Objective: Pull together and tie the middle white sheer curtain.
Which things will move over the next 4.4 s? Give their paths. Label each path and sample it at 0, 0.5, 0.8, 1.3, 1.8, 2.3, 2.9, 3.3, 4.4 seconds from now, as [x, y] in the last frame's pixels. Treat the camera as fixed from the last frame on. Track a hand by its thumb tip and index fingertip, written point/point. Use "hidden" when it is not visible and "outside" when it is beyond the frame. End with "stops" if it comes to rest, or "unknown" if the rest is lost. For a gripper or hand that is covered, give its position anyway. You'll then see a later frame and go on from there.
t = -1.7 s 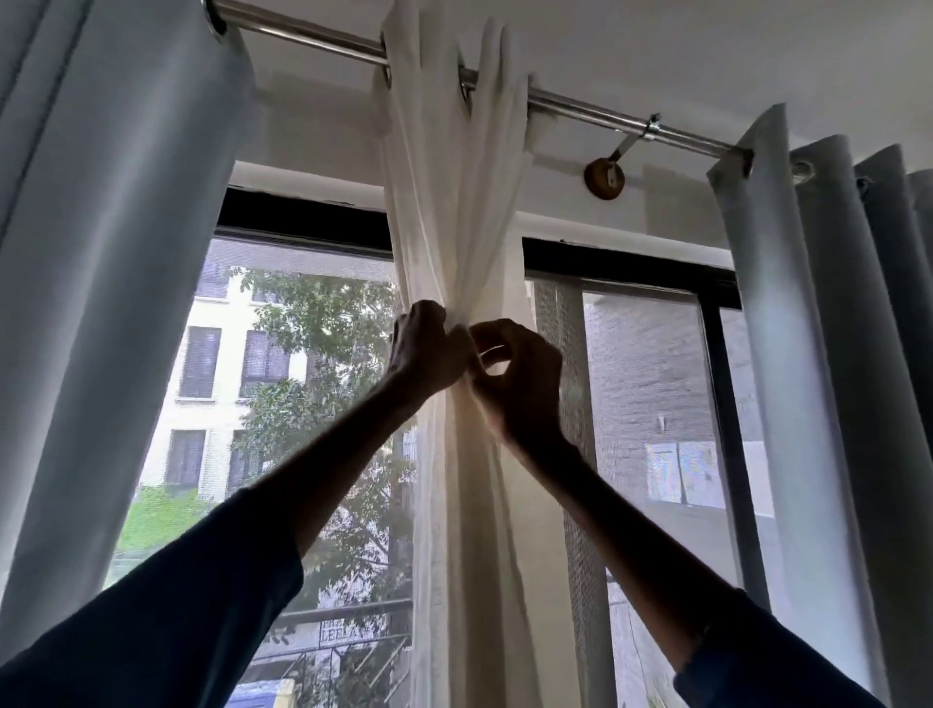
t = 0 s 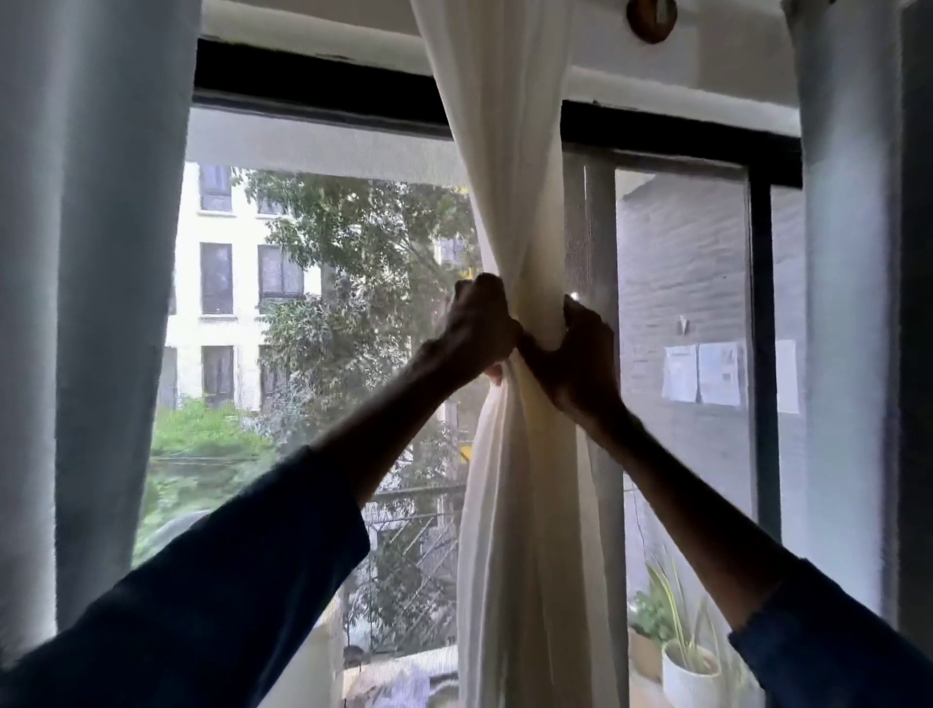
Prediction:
white sheer curtain: hidden [535, 454] [533, 516] [521, 554] [496, 590] [513, 649] [505, 663] [513, 659] [526, 678]

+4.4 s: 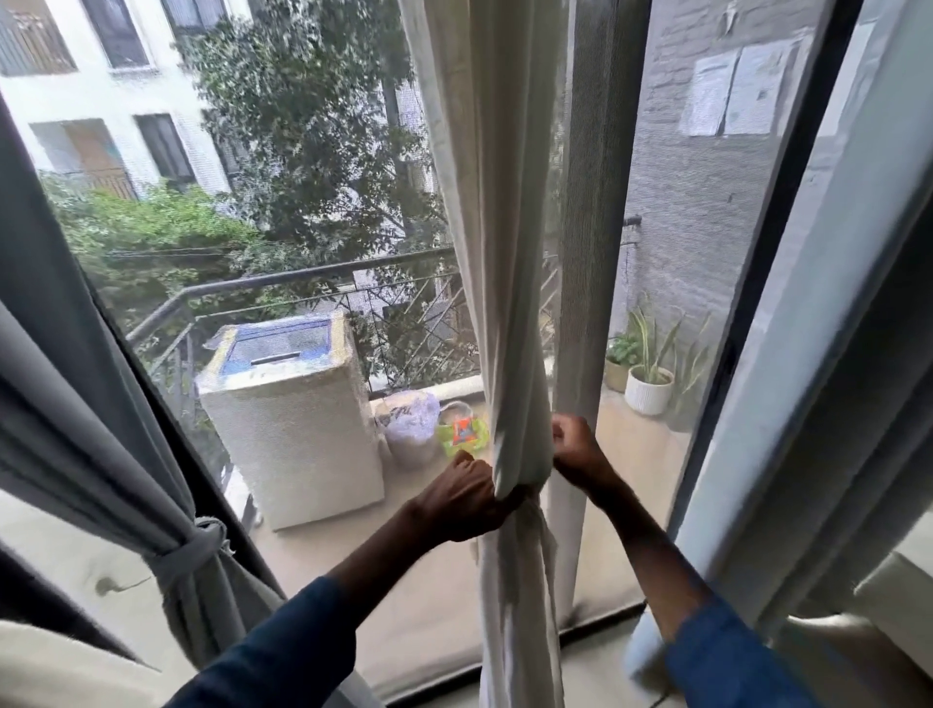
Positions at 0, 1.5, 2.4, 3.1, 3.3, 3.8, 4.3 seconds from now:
white sheer curtain: [515, 365] [483, 391] [506, 369] [489, 383] [480, 391] [465, 400] [481, 390]
left hand: [525, 482]/[512, 481] [500, 462]/[501, 466] [533, 528]/[536, 500] [497, 498]/[482, 504] [485, 501]/[479, 498] [487, 484]/[475, 493] [504, 469]/[490, 505]
right hand: [525, 447]/[523, 440] [581, 489]/[568, 488] [544, 476]/[537, 481] [521, 504]/[522, 499] [458, 581]/[482, 552] [547, 536]/[539, 530] [544, 490]/[545, 485]

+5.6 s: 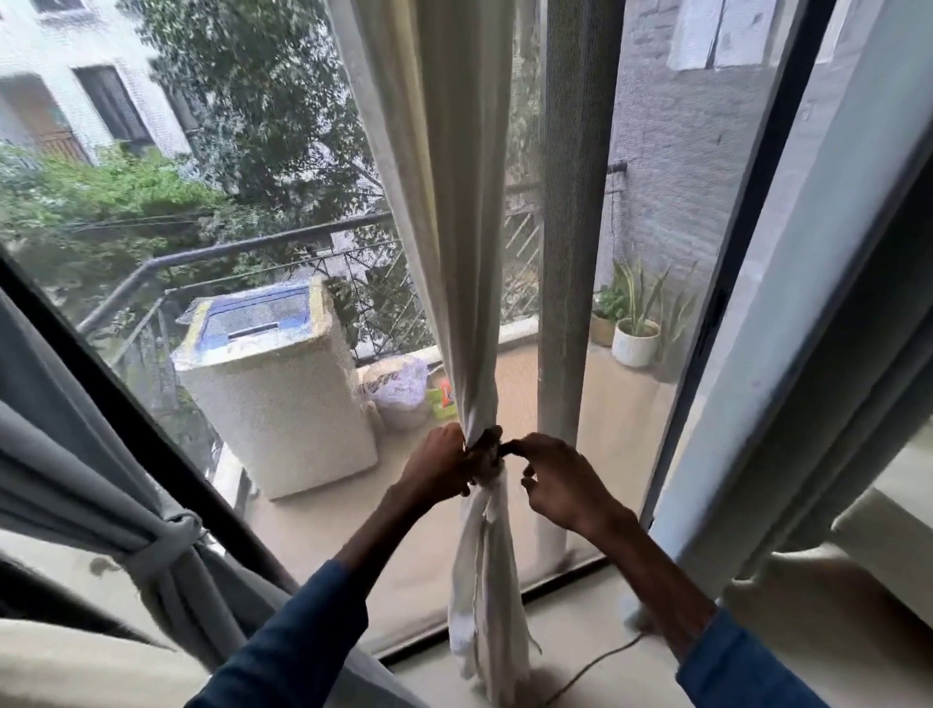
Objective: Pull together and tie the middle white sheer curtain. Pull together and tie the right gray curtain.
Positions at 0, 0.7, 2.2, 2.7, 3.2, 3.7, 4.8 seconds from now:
gray eyelet curtain: [809, 321] [809, 321] outside outside outside outside outside
left hand: [499, 437]/[484, 456] [604, 349]/[587, 366] outside outside outside outside outside
right hand: [529, 480]/[499, 453] [615, 382]/[606, 356] outside outside outside outside outside

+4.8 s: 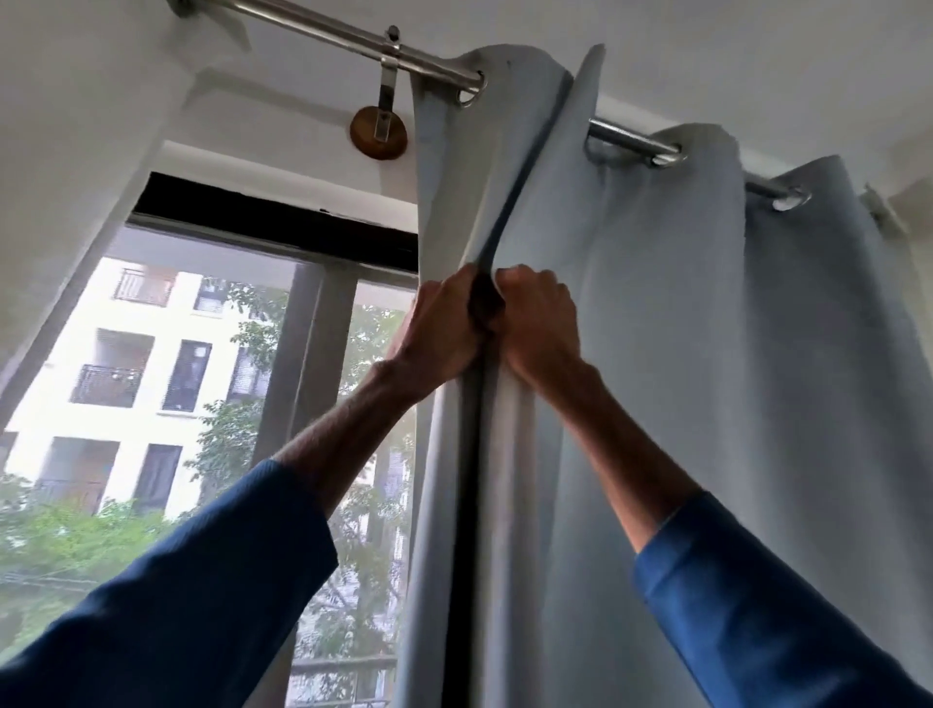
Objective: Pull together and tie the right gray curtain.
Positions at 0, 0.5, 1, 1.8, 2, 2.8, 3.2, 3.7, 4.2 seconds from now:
gray eyelet curtain: [627, 409] [640, 417] [654, 410] [643, 380] [633, 378] [609, 397] [633, 400] [636, 406] [633, 397]
left hand: [478, 315]/[488, 299] [497, 360]/[516, 368] [521, 343]/[499, 360] [494, 376]/[506, 351] [493, 380]/[503, 359] [522, 382]/[515, 388] [550, 395]/[553, 365] [573, 364]/[530, 428] [550, 379]/[515, 423]
right hand: [501, 294]/[501, 305] [543, 361]/[536, 349] [531, 399]/[512, 386] [697, 379]/[702, 391] [652, 356]/[650, 367] [542, 375]/[537, 372] [557, 381]/[563, 366] [554, 423]/[544, 415] [697, 378]/[830, 404]

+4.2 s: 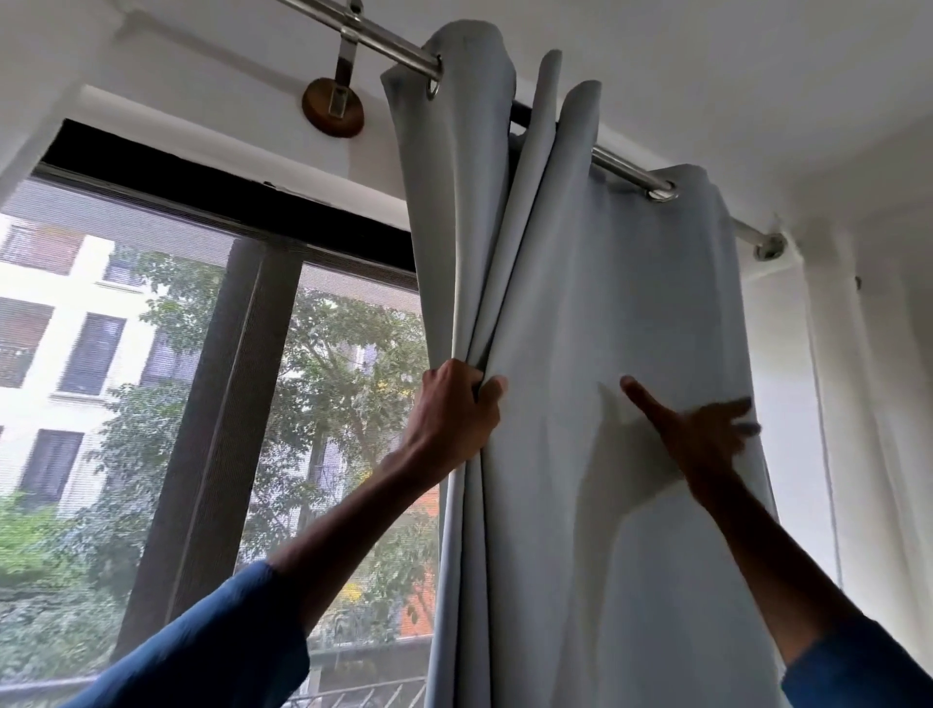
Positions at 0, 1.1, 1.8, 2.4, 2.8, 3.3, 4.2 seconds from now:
gray eyelet curtain: [576, 394] [505, 404] [524, 435] [528, 429] [539, 419] [542, 410] [506, 433]
left hand: [500, 374]/[464, 416] [475, 372]/[462, 405] [497, 409]/[487, 416] [524, 381]/[491, 415] [518, 396]/[499, 390] [513, 395]/[492, 394] [477, 424]/[481, 416]
right hand: [632, 379]/[740, 406] [510, 379]/[508, 399] [535, 437]/[538, 455] [496, 463]/[474, 434] [570, 419]/[579, 398] [629, 410]/[633, 404] [576, 403]/[580, 411]

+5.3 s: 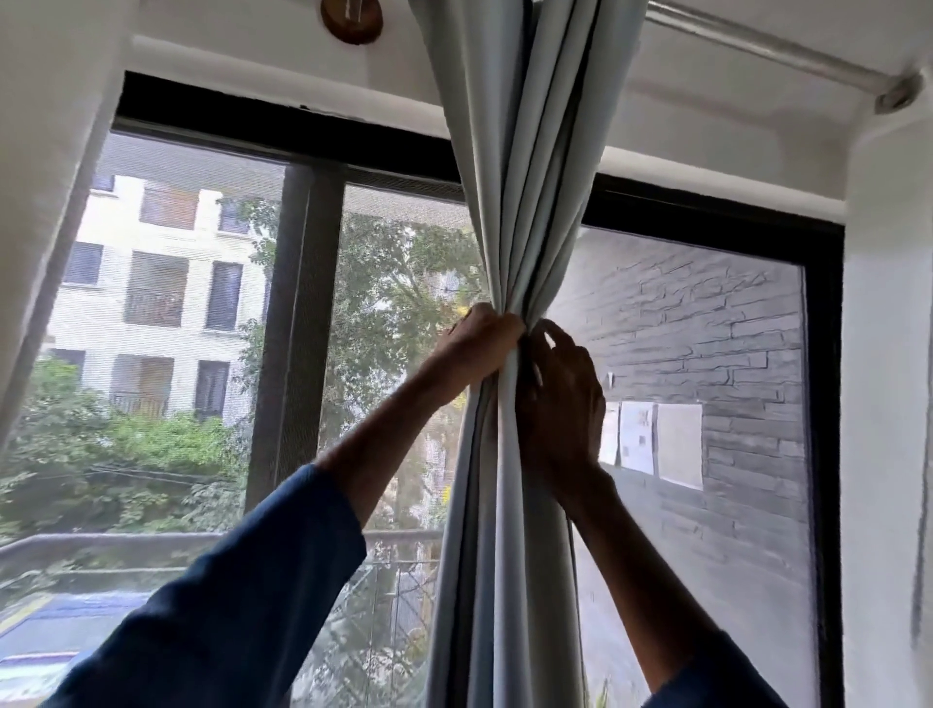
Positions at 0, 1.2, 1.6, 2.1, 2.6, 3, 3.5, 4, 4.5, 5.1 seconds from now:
gray eyelet curtain: [510, 358] [523, 431] [522, 454] [505, 532] [494, 668] [502, 668] outside outside outside outside
left hand: [527, 327]/[514, 345] [524, 362]/[487, 356] [514, 370]/[482, 373] [525, 420]/[503, 428] [539, 557]/[505, 583] [536, 629]/[515, 653] outside outside outside outside
right hand: [539, 364]/[529, 330] [547, 387]/[549, 389] [555, 401]/[542, 399] [520, 480]/[509, 456] [525, 619]/[505, 639] outside/[527, 670] outside outside outside outside

